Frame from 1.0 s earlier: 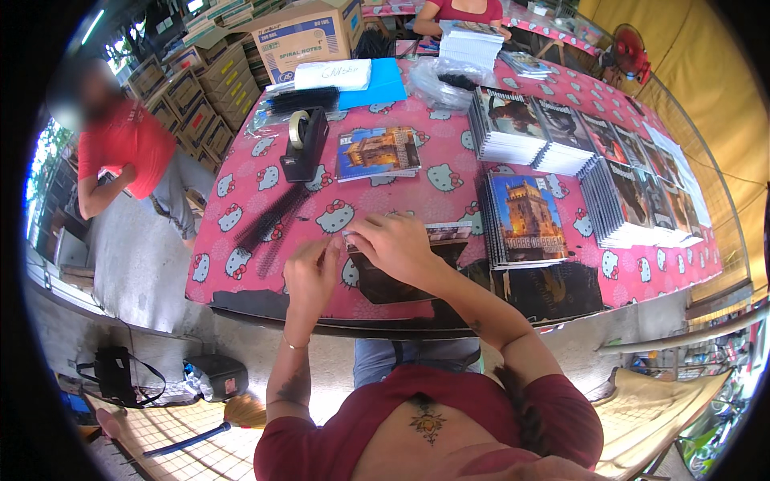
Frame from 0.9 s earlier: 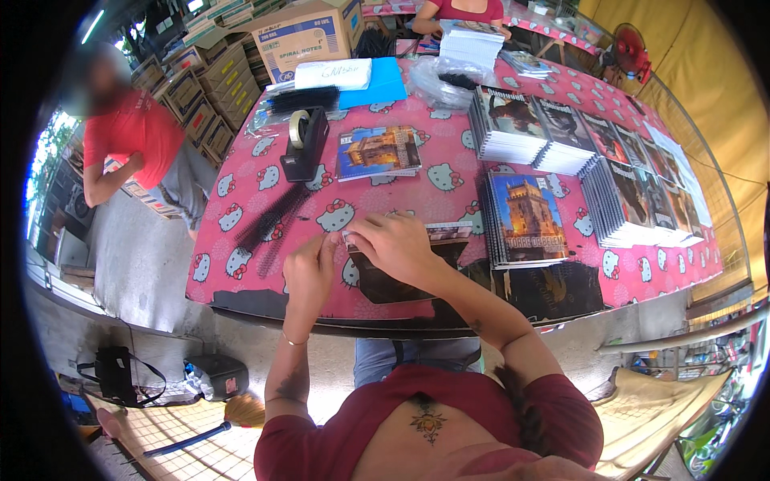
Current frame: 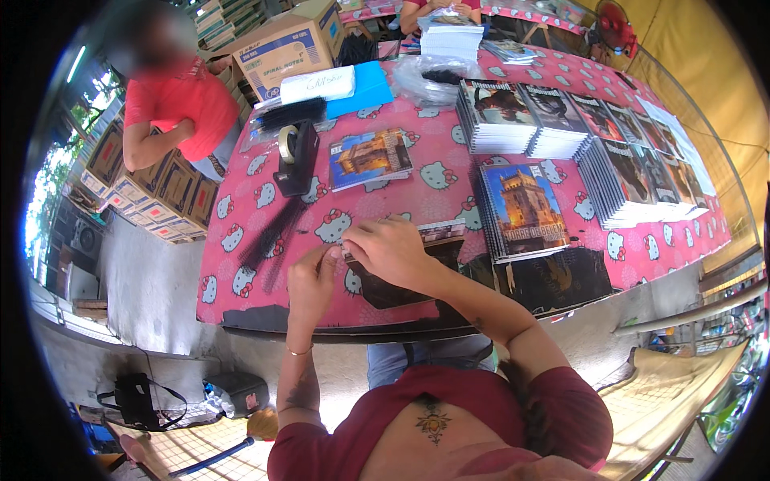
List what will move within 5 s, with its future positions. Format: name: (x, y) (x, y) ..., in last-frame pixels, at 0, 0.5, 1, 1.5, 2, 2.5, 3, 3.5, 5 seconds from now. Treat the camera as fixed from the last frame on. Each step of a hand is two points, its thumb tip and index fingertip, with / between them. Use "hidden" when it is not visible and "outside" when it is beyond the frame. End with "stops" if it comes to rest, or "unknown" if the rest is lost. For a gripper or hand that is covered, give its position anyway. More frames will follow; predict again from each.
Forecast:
dark-covered notebook: (409, 265) (410, 264) (409, 262) (409, 266) (408, 262) (427, 259) (410, 265) (408, 262) (399, 268)
left hand: (338, 252)/(334, 249) (336, 251)/(331, 250) (337, 253)/(333, 251) (334, 251)/(329, 249) (339, 251)/(334, 241) (347, 254)/(343, 240) (345, 254)/(340, 242) (342, 252)/(341, 240) (390, 277)/(352, 238)
right hand: (350, 245)/(353, 241) (350, 245)/(356, 240) (350, 246)/(350, 239) (346, 248)/(349, 243) (351, 252)/(345, 237) (525, 116)/(540, 104) (374, 254)/(376, 241) (368, 249)/(374, 239) (391, 242)/(385, 232)

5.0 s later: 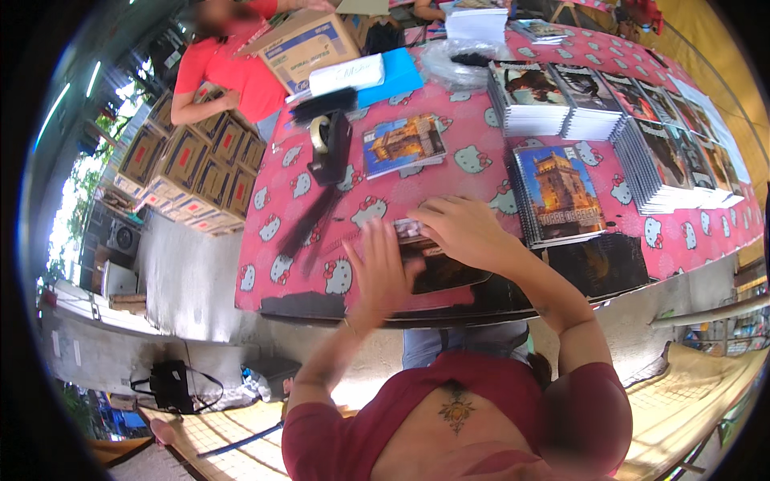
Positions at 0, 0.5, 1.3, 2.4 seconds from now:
dark-covered notebook: (433, 254) (443, 253) (443, 249) (412, 253)
left hand: (425, 262)/(386, 224) (421, 244)/(389, 203) (434, 245)/(421, 203) (457, 259)/(439, 209)
right hand: (425, 227)/(419, 217) (434, 226)/(425, 212) (471, 226)/(467, 205) (449, 238)/(444, 222)

